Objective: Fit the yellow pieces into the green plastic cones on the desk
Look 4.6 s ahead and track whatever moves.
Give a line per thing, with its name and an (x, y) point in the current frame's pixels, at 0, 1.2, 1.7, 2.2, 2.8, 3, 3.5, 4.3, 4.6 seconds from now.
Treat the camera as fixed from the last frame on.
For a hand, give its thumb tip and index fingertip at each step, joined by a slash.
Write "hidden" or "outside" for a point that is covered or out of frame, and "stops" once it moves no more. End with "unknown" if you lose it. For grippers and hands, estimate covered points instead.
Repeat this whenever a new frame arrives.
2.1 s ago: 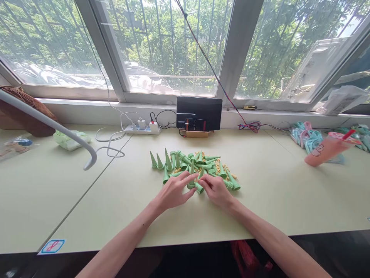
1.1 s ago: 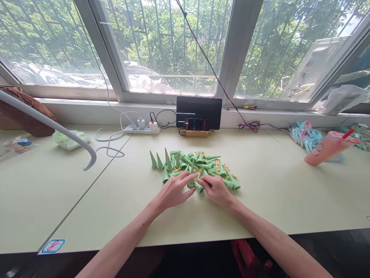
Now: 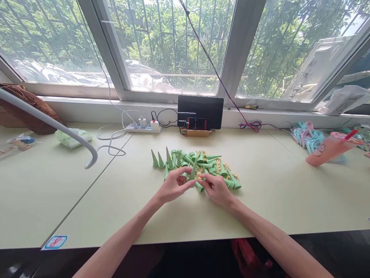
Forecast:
green plastic cone: (193, 172) (187, 181) stops
left hand: (196, 181)/(195, 174) (192, 183)/(196, 183) (192, 185)/(196, 185) (191, 187)/(194, 185) (192, 185)/(194, 186) (192, 185)/(194, 187) (193, 185)/(194, 189) (198, 184)/(198, 185) (197, 184)/(195, 187)
right hand: (200, 181)/(197, 182) (197, 184)/(197, 186) (197, 185)/(197, 187) (197, 186)/(198, 188) (197, 186)/(199, 191) (197, 187)/(202, 192) stops

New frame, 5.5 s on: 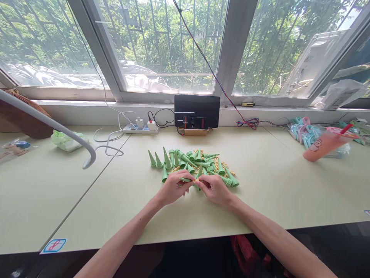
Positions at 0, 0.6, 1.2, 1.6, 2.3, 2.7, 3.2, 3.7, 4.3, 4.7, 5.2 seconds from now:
right hand: (197, 183)/(200, 188) (198, 182)/(198, 185) (199, 181)/(200, 188) (199, 181)/(202, 189) (199, 181)/(202, 190) (199, 180)/(207, 190) (198, 180)/(198, 181) stops

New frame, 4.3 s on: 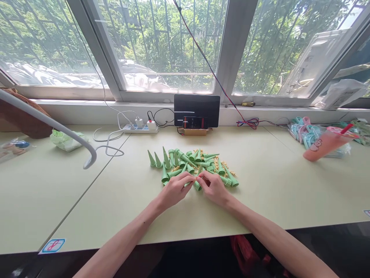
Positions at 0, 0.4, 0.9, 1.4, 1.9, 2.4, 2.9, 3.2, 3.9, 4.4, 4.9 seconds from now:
right hand: (197, 178)/(199, 183) (197, 178)/(197, 181) (198, 179)/(198, 183) (198, 179)/(198, 184) (198, 179)/(199, 185) (197, 179)/(198, 184) (199, 176)/(197, 177) (197, 180)/(194, 178) (195, 187)/(190, 180) stops

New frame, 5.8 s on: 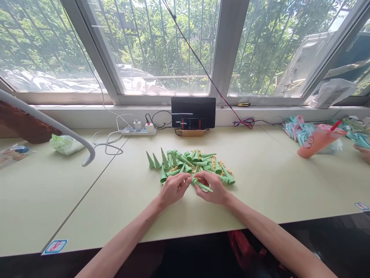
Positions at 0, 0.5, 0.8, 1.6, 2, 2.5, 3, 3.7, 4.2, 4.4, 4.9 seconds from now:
green plastic cone: (202, 185) (201, 191) (201, 191) (203, 183) (204, 184) (205, 184) (230, 161) (222, 151) stops
small yellow plastic piece: hidden (194, 180) (193, 180) (193, 178) (193, 178) (193, 178) (220, 155) (219, 156) hidden hidden hidden
left hand: (190, 179)/(191, 180) (192, 183)/(198, 177) (192, 183)/(197, 176) (190, 181)/(193, 177) (191, 180)/(193, 179) (190, 180)/(193, 180) (189, 179)/(192, 179) (190, 181)/(190, 187) (191, 182)/(187, 190) stops
right hand: (197, 186)/(195, 180) (198, 188)/(193, 178) (198, 187)/(193, 178) (198, 183)/(193, 180) (198, 182)/(195, 187) (198, 181)/(198, 190) (223, 155)/(223, 159) (218, 153)/(223, 157) (218, 154)/(224, 158) (228, 145)/(231, 152) (205, 152)/(206, 156)

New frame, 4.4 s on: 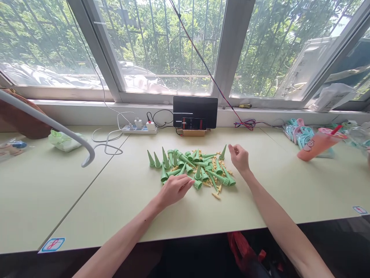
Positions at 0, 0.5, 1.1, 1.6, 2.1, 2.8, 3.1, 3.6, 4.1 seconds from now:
green plastic cone: (208, 156) hidden hidden hidden (205, 155) (205, 146) (189, 163) (183, 169) (185, 170)
left hand: (191, 182)/(186, 191) (192, 183)/(186, 192) (193, 182)/(187, 191) (192, 182)/(185, 192) (192, 182)/(184, 191) (191, 180)/(185, 190) (180, 167)/(189, 179) (183, 167)/(182, 176) (185, 168)/(183, 177)
right hand: (229, 146)/(231, 153) (206, 153)/(207, 156) (200, 152)/(202, 155) (199, 154)/(203, 157) (203, 152)/(204, 157) (207, 143)/(205, 149) (193, 164)/(188, 162) (189, 175)/(184, 173) (201, 166)/(198, 165)

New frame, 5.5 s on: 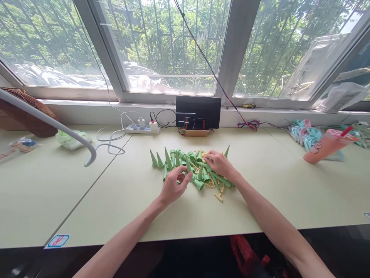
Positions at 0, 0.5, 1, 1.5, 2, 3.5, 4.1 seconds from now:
small yellow plastic piece: hidden (204, 154) (204, 154) (204, 154) (206, 155) (198, 171) (197, 171)
right hand: (206, 158)/(204, 162) (207, 152)/(203, 152) (204, 153)/(202, 155) (207, 155)/(205, 156) (213, 154)/(209, 157) (198, 173)/(199, 172) (197, 172)/(200, 173)

